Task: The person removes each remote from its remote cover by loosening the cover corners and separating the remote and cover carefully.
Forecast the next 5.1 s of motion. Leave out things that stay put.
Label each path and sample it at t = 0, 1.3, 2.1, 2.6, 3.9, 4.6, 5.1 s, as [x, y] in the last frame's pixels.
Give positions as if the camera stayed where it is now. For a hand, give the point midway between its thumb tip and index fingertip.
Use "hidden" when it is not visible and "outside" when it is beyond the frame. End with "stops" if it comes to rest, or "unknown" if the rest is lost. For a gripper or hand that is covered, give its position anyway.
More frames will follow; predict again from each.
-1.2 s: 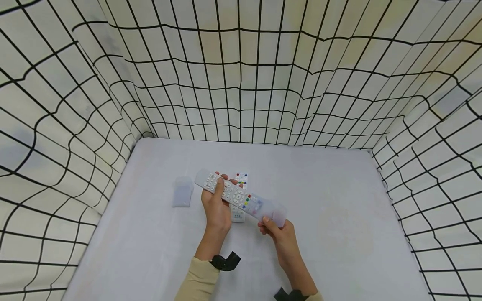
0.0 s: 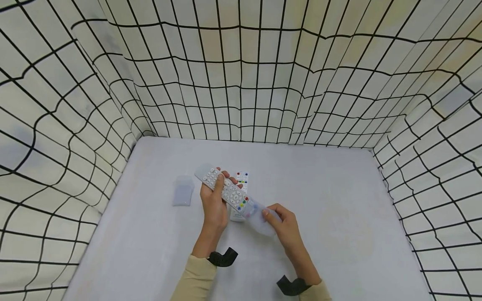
grey-white remote control: [226, 190] [224, 192] [222, 192] [220, 190] [219, 188] stops
left hand: [212, 171] [209, 171] [207, 173] [205, 171] [205, 171] [202, 171] [199, 171]
right hand: [253, 212] [243, 220] [245, 221] [248, 217] [253, 217] stops

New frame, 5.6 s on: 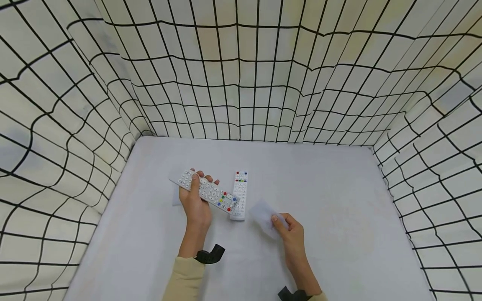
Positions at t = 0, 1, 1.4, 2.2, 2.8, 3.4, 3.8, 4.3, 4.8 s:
grey-white remote control: [204, 189] [204, 205] [204, 205] [209, 204] [223, 196] [237, 196] [243, 200] [253, 204] [267, 211]
translucent remote cover: [267, 219] [277, 170] [279, 164] stops
left hand: [186, 171] [186, 187] [187, 187] [194, 186] [207, 178] [222, 177] [229, 182] [236, 188] [244, 212]
right hand: [263, 217] [273, 170] [274, 163] [282, 162] [280, 179] [260, 204] [253, 213] [262, 211] [277, 201]

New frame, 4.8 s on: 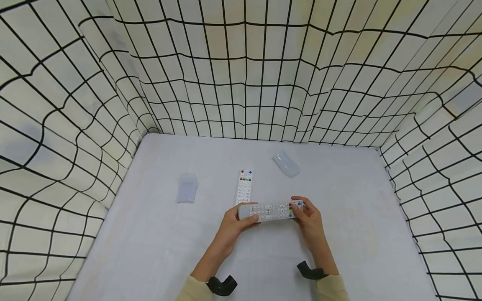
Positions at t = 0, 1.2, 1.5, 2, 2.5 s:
grey-white remote control: [271, 211] [279, 201] [277, 200] stops
left hand: [249, 210] [266, 212] [264, 211] stops
right hand: [282, 201] [278, 186] [275, 188] [272, 189] [273, 192]

